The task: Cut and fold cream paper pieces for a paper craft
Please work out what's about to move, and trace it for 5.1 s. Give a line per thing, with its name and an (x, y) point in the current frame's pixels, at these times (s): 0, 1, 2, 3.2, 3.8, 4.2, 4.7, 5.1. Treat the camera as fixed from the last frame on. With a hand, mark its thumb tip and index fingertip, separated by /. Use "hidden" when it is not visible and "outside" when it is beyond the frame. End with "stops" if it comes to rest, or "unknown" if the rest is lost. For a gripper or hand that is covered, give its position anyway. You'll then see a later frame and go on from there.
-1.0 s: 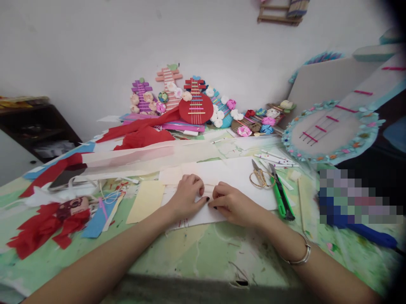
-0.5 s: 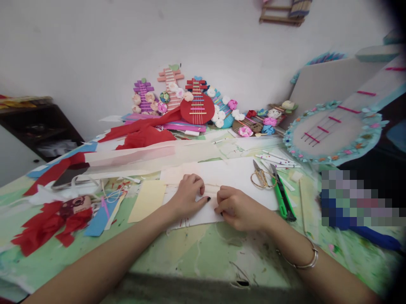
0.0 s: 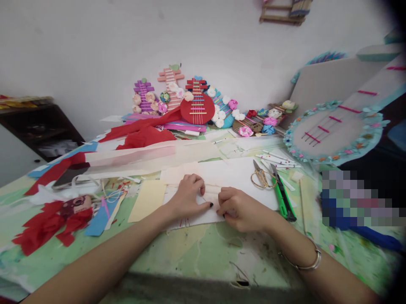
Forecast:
left hand: (209, 202)/(203, 196) (196, 193)/(202, 192) (210, 206)/(212, 205) (207, 208)/(212, 210) (205, 208)/(213, 209) (206, 208)/(216, 204) (206, 211)/(216, 209) (205, 215)/(220, 202)
right hand: (230, 216)/(227, 225) (229, 210)/(220, 217) (239, 192)/(231, 193) (224, 196)/(220, 196) (226, 198)/(221, 199) (226, 199)/(216, 201) stops

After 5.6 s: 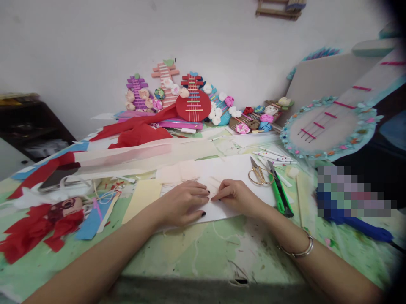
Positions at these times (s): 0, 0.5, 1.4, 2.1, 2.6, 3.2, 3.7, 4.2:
left hand: (204, 214)/(214, 206) (202, 215)/(214, 206) (203, 217)/(214, 204) (204, 217)/(216, 199) (204, 217)/(216, 200) (202, 217)/(216, 204) (201, 219)/(217, 204) (209, 230)/(219, 203)
right hand: (221, 198)/(210, 201) (220, 197)/(211, 202) (222, 202)/(213, 208) (228, 199)/(216, 205) (226, 201)/(218, 209) (229, 201)/(218, 209) unknown

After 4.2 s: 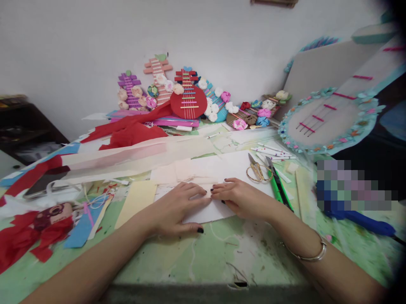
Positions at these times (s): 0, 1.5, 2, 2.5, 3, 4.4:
left hand: (205, 233)/(216, 203) (206, 232)/(215, 203) (206, 224)/(214, 198) (207, 224)/(217, 196) (206, 226)/(217, 198) (208, 191)/(206, 194)
right hand: (226, 201)/(214, 207) (226, 182)/(225, 180) (221, 189)/(216, 188) (221, 190)/(213, 191) (222, 190)/(215, 191) (220, 174)/(218, 173)

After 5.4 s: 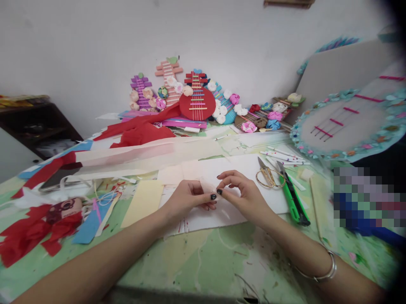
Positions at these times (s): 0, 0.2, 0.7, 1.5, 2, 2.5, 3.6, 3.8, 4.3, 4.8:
thin cream paper piece: (209, 188) (209, 189) (209, 187) (208, 188) (206, 184) (202, 184) (198, 183) (198, 182) (202, 183) (210, 190)
gold-handled scissors: (266, 173) (266, 173) (266, 173) (263, 165) (254, 167) (235, 199) (233, 202) (234, 202) (250, 172) (257, 171)
left hand: (217, 196)/(216, 198) (217, 197)/(215, 199) (217, 195)/(215, 198) (212, 191)/(212, 192) (210, 188)/(211, 190) (205, 189)/(206, 189) (204, 188)/(204, 189) (204, 188)/(204, 189) (204, 189)/(206, 186) (201, 202)/(210, 195)
right hand: (222, 190)/(220, 191) (221, 190)/(219, 191) (222, 191)/(218, 192) (263, 174)/(262, 170) (252, 170)/(254, 159) (229, 214)/(231, 214) (226, 214)/(226, 216) (227, 215)/(226, 216) (250, 177)/(252, 172) (231, 187)/(222, 178)

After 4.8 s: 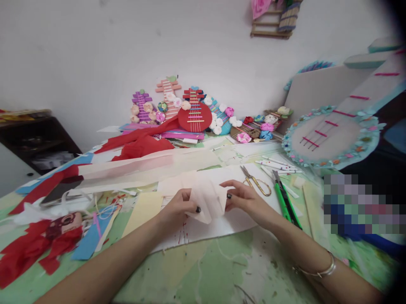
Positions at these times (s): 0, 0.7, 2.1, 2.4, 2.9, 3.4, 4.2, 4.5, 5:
thin cream paper piece: (209, 200) (216, 211) (215, 211) (215, 207) (216, 205) (216, 199) stops
left hand: (200, 212)/(209, 205) (208, 213)/(207, 209) (207, 223)/(205, 222) (204, 216)/(208, 220) (204, 211)/(204, 215) (207, 210)/(207, 212) (208, 211)/(207, 214) (206, 209)/(206, 213) (204, 207)/(203, 211)
right hand: (228, 197)/(220, 188) (226, 202)/(227, 204) (234, 211)/(227, 212) (234, 206)/(227, 209) (233, 204)/(226, 208) (236, 199)/(229, 202) (233, 203)/(227, 206) (231, 204)/(225, 208) (229, 203)/(227, 206)

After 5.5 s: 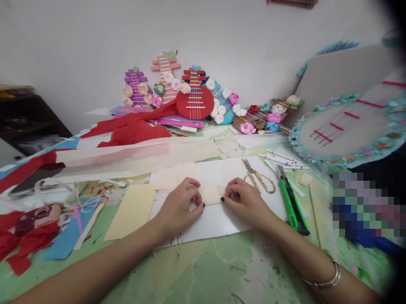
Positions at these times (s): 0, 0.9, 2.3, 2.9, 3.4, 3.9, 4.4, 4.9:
thin cream paper piece: (211, 194) (211, 195) (213, 193) (211, 193) (213, 193) (214, 194) (221, 202) (220, 204)
left hand: (199, 203)/(200, 206) (198, 202)/(199, 202) (200, 203)/(209, 205) (203, 212)/(213, 208) (201, 208)/(204, 214) (197, 210)/(200, 217) (199, 213)/(211, 212) (208, 222)/(211, 200)
right hand: (227, 198)/(227, 202) (226, 198)/(228, 202) (227, 198)/(226, 197) (224, 207)/(218, 210) (232, 206)/(228, 211) (238, 206)/(232, 211) (238, 197)/(223, 181) (236, 201)/(217, 194)

